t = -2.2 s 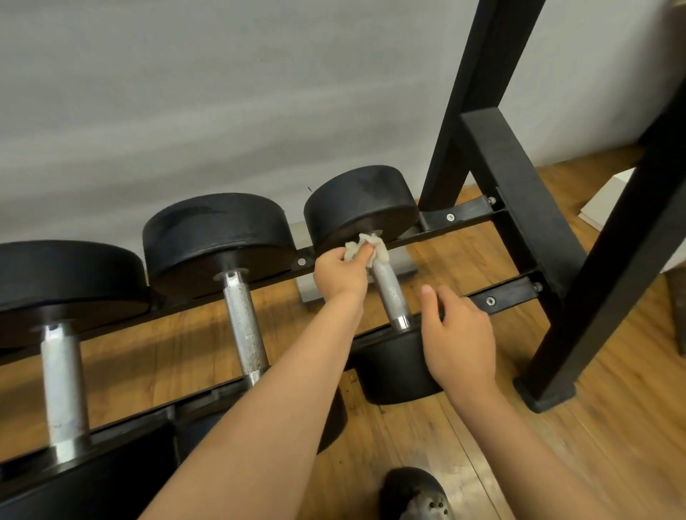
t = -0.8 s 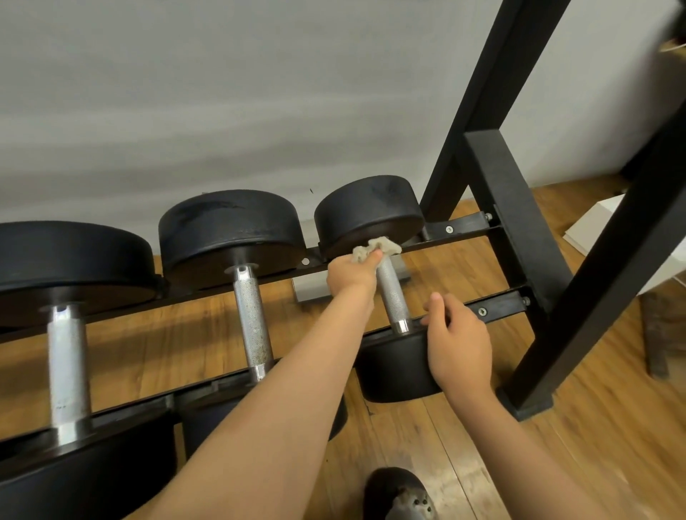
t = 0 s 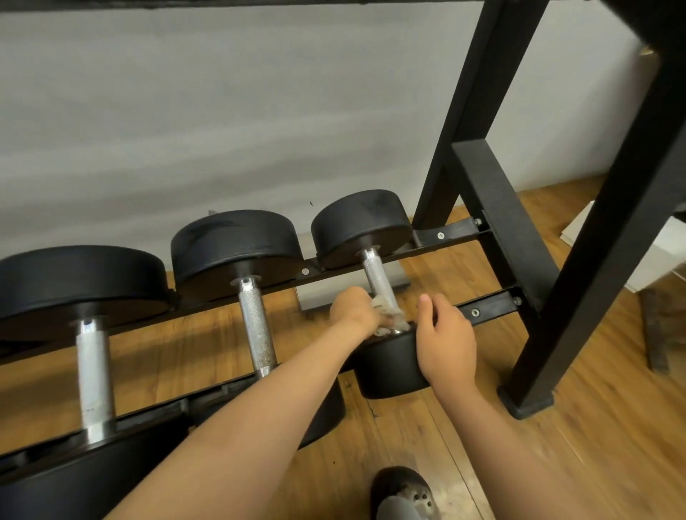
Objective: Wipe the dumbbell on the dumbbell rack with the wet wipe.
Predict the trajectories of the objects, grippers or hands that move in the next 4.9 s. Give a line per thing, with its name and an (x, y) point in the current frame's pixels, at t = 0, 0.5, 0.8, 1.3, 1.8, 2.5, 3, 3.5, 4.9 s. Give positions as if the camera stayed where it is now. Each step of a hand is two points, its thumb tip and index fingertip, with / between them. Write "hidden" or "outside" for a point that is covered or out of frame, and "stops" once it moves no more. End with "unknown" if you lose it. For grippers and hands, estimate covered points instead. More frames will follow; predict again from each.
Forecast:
white wet wipe: (388, 317) (423, 285) (412, 310) (405, 317) (399, 319) (380, 252) (377, 252) (378, 251) (388, 270)
left hand: (397, 316)/(378, 310) (417, 306)/(399, 290) (377, 305)/(366, 308) (380, 306)/(378, 302) stops
right hand: (424, 296)/(416, 315) (435, 288)/(433, 285) (425, 309)/(414, 300) (408, 325)/(396, 312) (396, 326)/(397, 318) (369, 256)/(382, 255) (368, 255)/(375, 255) (365, 253)/(374, 254) (371, 278)/(382, 275)

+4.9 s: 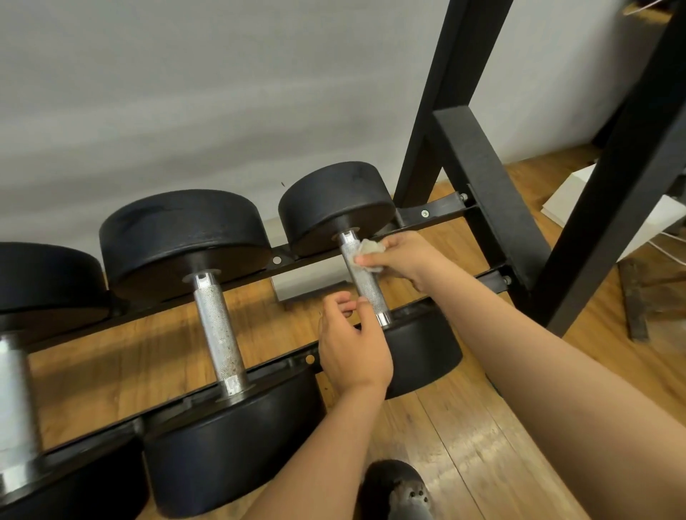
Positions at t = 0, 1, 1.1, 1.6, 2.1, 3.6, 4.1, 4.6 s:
white wet wipe: (371, 254) (425, 318) (416, 322) (436, 334) (439, 316) (458, 355) (458, 347) (424, 305)
right hand: (351, 264)/(364, 260) (438, 329)/(408, 295) (428, 350)/(410, 305) (406, 394)/(421, 331) (417, 388)/(439, 300) (431, 404)/(436, 331) (429, 395)/(435, 321) (415, 377)/(420, 309)

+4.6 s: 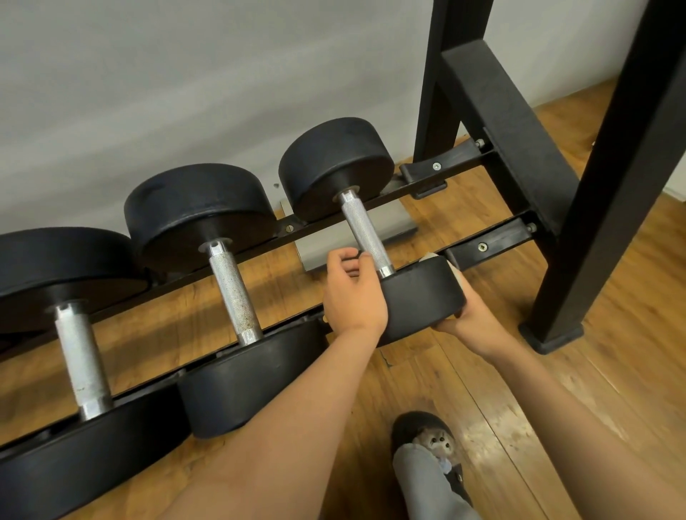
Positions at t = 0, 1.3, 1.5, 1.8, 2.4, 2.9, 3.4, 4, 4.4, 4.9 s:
white wet wipe: (431, 257) (397, 288) (406, 298) (411, 320) (394, 274) (368, 324) (355, 339) (358, 336) (400, 260) (350, 331)
left hand: (361, 251)/(360, 251) (408, 315)/(386, 262) (419, 322)/(401, 268) (405, 309)/(410, 275) (405, 320)/(385, 271) (445, 375)/(355, 317) (424, 361)/(341, 320) (431, 351)/(342, 316) (440, 334)/(400, 266) (412, 346)/(343, 314)
right hand: (423, 328)/(427, 263) (411, 343)/(381, 280) (432, 294)/(419, 265) (422, 244)/(405, 242) (418, 244)/(400, 251) (419, 244)/(403, 254) (418, 246)/(403, 255) (420, 244)/(404, 254) stops

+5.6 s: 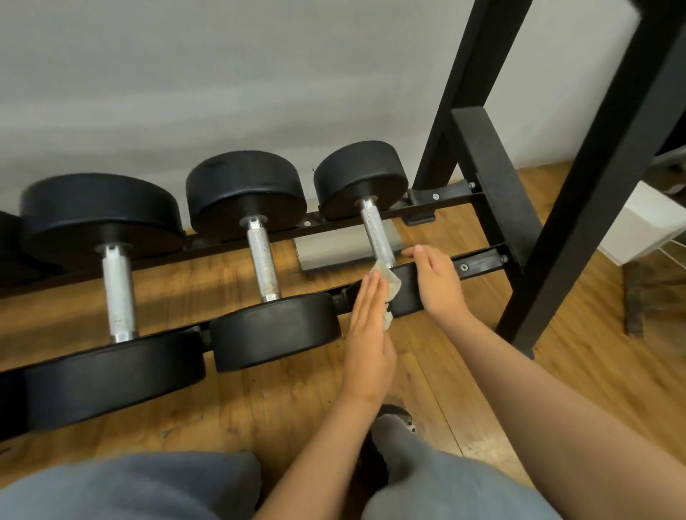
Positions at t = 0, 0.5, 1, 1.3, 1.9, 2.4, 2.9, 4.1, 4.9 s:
white wet wipe: (388, 287) (293, 237) (188, 160) (207, 129) hidden hidden hidden hidden hidden
left hand: (375, 324)/(381, 273) (311, 227)/(299, 213) (215, 146)/(180, 129) (231, 115)/(205, 112) unknown
right hand: (420, 246)/(403, 254) (376, 213)/(377, 218) (277, 167)/(286, 131) (276, 127)/(277, 96) unknown

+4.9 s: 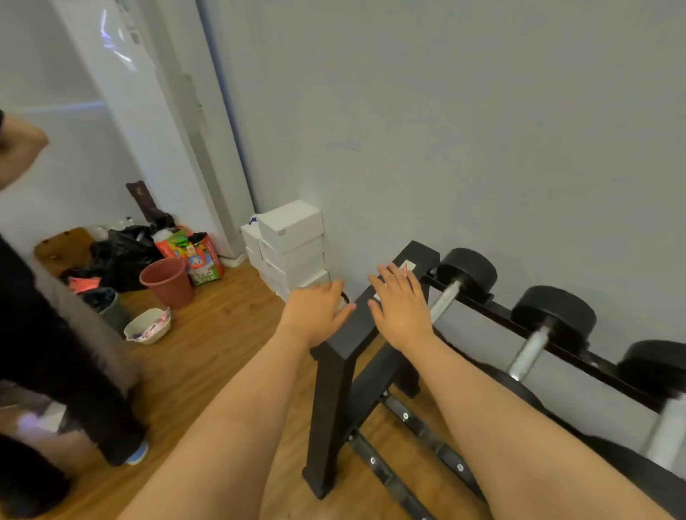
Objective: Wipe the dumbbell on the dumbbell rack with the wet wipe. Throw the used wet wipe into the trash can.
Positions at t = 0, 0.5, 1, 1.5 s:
left hand: (355, 299)/(339, 288) (318, 244)/(313, 234) (271, 218)/(270, 211) (288, 219)/(288, 218)
right hand: (370, 297)/(372, 271) (342, 248)/(348, 229) (291, 227)/(301, 213) (310, 222)/(319, 213)

